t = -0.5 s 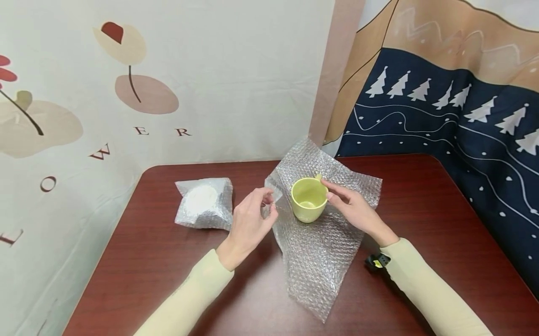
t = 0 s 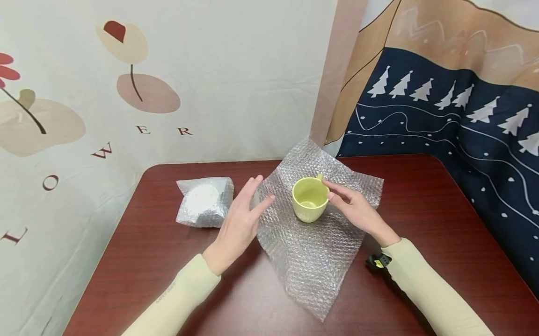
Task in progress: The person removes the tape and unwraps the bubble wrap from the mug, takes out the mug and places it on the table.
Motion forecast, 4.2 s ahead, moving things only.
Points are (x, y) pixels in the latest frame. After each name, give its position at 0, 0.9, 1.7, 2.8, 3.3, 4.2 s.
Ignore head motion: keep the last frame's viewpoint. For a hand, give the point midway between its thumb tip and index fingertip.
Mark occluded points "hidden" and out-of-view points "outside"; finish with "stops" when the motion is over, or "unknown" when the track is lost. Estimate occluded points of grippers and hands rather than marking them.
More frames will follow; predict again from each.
left hand: (256, 205) (255, 223) (280, 231) stops
right hand: (318, 188) (318, 188) (318, 188) (318, 188) (311, 187) (302, 193)

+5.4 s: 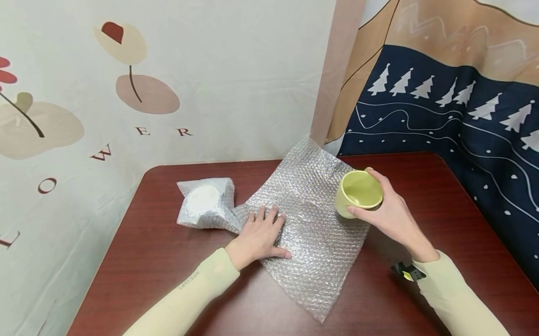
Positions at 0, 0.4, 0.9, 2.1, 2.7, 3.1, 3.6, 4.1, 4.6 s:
yellow-green mug: (359, 193) (385, 192) (414, 194) (434, 201) stops
clear bubble wrap sheet: (312, 222) (312, 222) (312, 222) (312, 224) (327, 227) (336, 226) (336, 223) stops
left hand: (281, 236) (281, 236) (281, 236) (281, 237) (303, 250) (314, 262) (293, 234) (219, 192) (173, 181)
right hand: (353, 187) (383, 185) (412, 186) (437, 193) (367, 213) (335, 232) (341, 235) (347, 224) (324, 197)

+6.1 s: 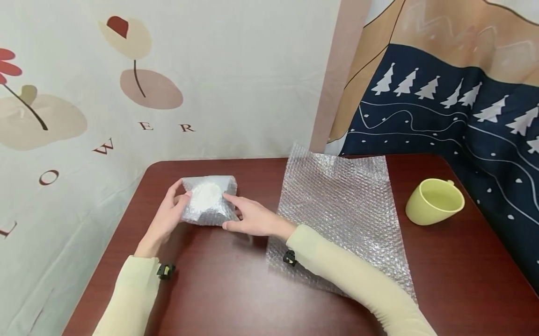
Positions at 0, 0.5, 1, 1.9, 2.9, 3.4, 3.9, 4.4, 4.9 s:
dark mug with white interior: (207, 200) (220, 207) (223, 209) (224, 208) (229, 201) stops
clear bubble wrap sheet: (210, 202) (221, 209) (224, 211) (224, 210) (228, 205) stops
left hand: (177, 185) (190, 191) (194, 193) (208, 213) (220, 202) (223, 198) stops
right hand: (215, 209) (228, 219) (234, 221) (224, 228) (234, 215) stops

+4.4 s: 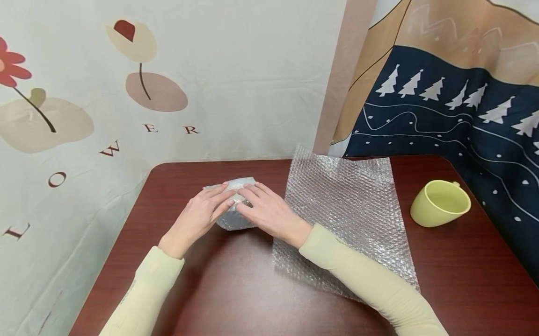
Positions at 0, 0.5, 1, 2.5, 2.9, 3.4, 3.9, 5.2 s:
left hand: (227, 198) (227, 197) (225, 200) (222, 214) (222, 215) (218, 207) stops
right hand: (236, 209) (237, 213) (235, 213) (229, 226) (228, 226) (227, 225) (228, 220) (235, 198)

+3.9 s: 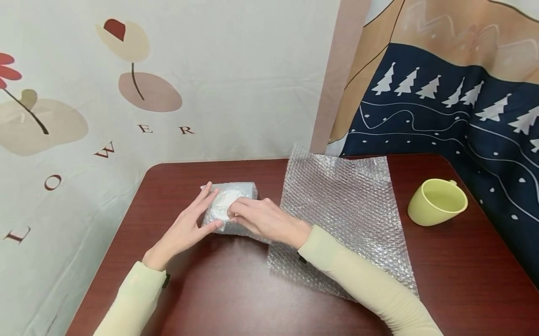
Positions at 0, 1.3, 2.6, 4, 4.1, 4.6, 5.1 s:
clear bubble wrap sheet: (231, 208) (234, 211) (237, 210) (240, 198) stops
right hand: (223, 221) (231, 199) (231, 198) (233, 210) (234, 211) (237, 207) (247, 198)

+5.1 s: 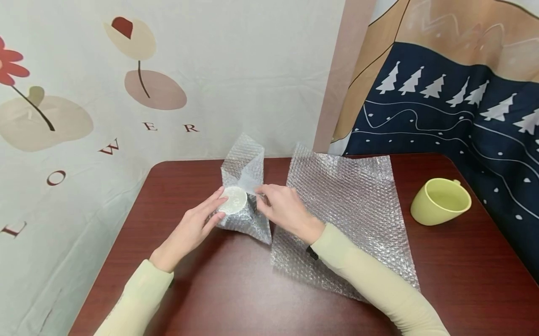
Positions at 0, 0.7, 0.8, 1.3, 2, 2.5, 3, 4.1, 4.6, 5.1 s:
clear bubble wrap sheet: (244, 195) (253, 194) (254, 195) (259, 195) stops
right hand: (250, 196) (275, 179) (277, 182) (292, 198) (292, 206) (292, 205) (258, 200) (234, 204) (234, 206) unknown

